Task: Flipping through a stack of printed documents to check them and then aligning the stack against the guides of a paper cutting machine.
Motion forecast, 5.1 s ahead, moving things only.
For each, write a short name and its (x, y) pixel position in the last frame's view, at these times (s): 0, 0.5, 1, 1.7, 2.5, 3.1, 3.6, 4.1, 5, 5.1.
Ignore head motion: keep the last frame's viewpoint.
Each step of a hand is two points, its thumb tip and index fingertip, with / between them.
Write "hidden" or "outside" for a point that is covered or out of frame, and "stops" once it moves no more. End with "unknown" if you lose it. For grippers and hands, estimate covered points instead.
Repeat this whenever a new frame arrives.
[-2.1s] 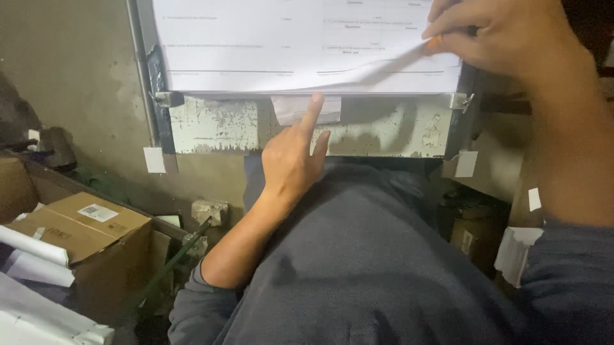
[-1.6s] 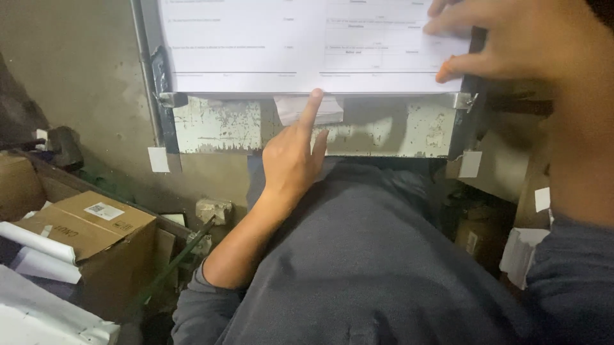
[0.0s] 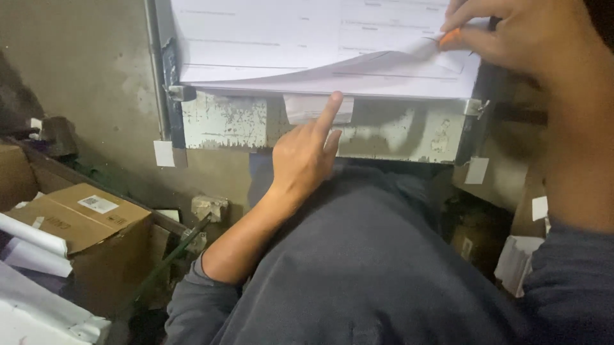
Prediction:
left hand: (334, 129)/(334, 100) (329, 132)/(331, 98) (324, 128)/(332, 99) (332, 127)/(334, 97) (328, 129)/(332, 99) (321, 128)/(332, 97) (325, 128)/(335, 97) (332, 128)/(334, 102) (324, 129)/(333, 96) (325, 128)/(332, 96)
right hand: (444, 36)/(451, 28) (449, 79)/(446, 34) (452, 51)/(466, 24) (455, 76)/(458, 35) (451, 79)/(451, 36) (449, 63)/(456, 33) (441, 45)/(448, 35) (440, 45)/(448, 43) (442, 50)/(453, 31) (439, 67)/(458, 34)

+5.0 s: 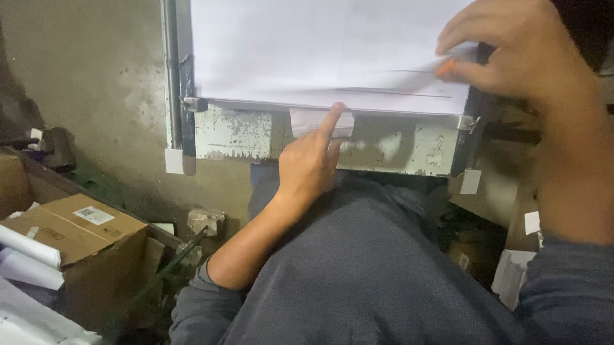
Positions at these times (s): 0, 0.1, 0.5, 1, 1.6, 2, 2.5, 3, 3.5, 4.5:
right hand: (437, 69)/(447, 53) (435, 84)/(451, 55) (427, 63)/(441, 61) (439, 84)/(439, 63) (445, 91)/(446, 55) (442, 63)/(445, 54) (433, 67)/(444, 68) (437, 90)/(440, 67) (438, 94)/(442, 63) (435, 60)/(444, 61)

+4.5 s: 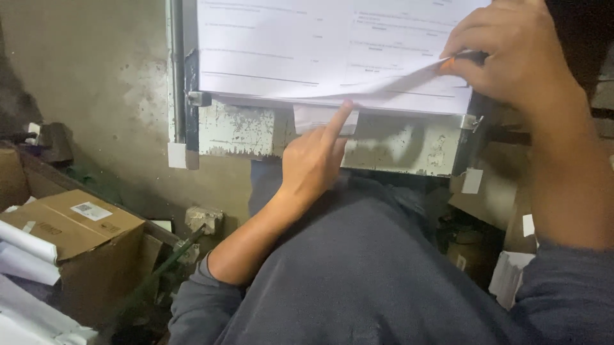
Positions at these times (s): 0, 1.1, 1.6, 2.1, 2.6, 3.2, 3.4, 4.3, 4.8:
right hand: (442, 58)/(451, 59) (441, 94)/(449, 62) (439, 82)/(451, 57) (438, 61)/(451, 59) (444, 68)/(449, 57) (441, 88)/(446, 59) (439, 59)/(452, 60) (444, 95)/(449, 59) (441, 67)/(451, 47)

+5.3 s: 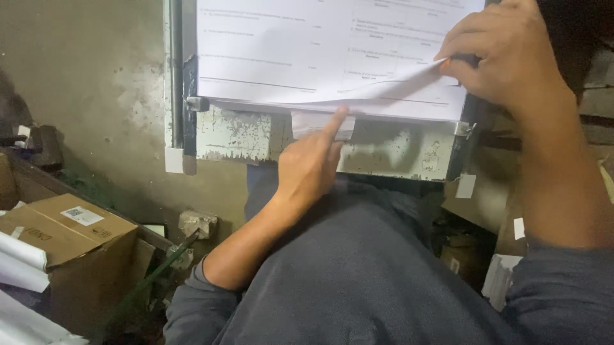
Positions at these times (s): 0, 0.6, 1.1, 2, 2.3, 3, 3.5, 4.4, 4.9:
right hand: (444, 56)/(445, 62) (429, 72)/(440, 67) (437, 104)/(442, 75) (437, 65)/(443, 64) (438, 91)/(447, 62) (439, 99)/(441, 66) (434, 75)/(443, 64) (438, 102)/(438, 71) (434, 90)/(440, 60)

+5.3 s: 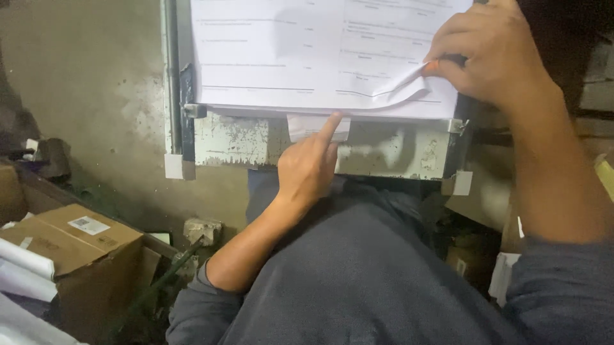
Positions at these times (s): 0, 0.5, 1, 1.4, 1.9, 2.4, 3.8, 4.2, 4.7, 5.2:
right hand: (427, 63)/(436, 63) (429, 81)/(435, 65) (432, 98)/(432, 67) (426, 65)/(434, 67) (425, 74)/(435, 66) (434, 99)/(435, 68) (434, 100)/(432, 67) (427, 73)/(434, 65) (431, 65)/(435, 65) (428, 97)/(433, 74)

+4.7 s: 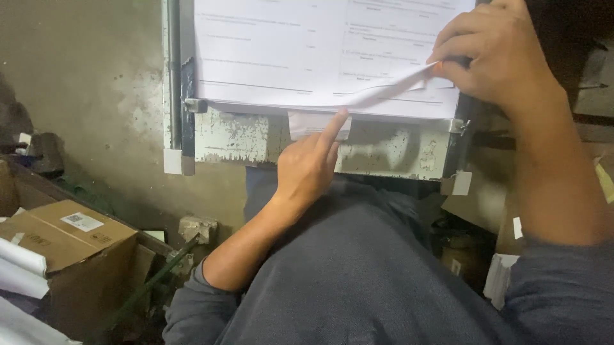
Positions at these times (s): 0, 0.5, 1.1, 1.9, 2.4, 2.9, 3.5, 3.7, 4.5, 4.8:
stack of printed white sheets: (329, 54) (329, 53) (332, 52) (332, 53) (331, 51) (332, 52) (331, 53) (332, 54) (394, 59) (430, 85)
left hand: (325, 142)/(342, 113) (325, 140)/(342, 112) (325, 140)/(342, 112) (319, 147)/(346, 115) (327, 142)/(343, 112) (322, 141)/(342, 113) (324, 141)/(342, 112) (329, 138)/(341, 111) (346, 193)/(373, 165) (380, 205)/(407, 181)
right hand: (433, 64)/(438, 64) (430, 96)/(435, 73) (432, 101)/(437, 72) (439, 57)/(440, 53) (436, 94)/(438, 67) (431, 72)/(441, 62) (429, 72)/(433, 60) (430, 99)/(433, 69) (443, 180)/(446, 155) (470, 181)/(472, 174)

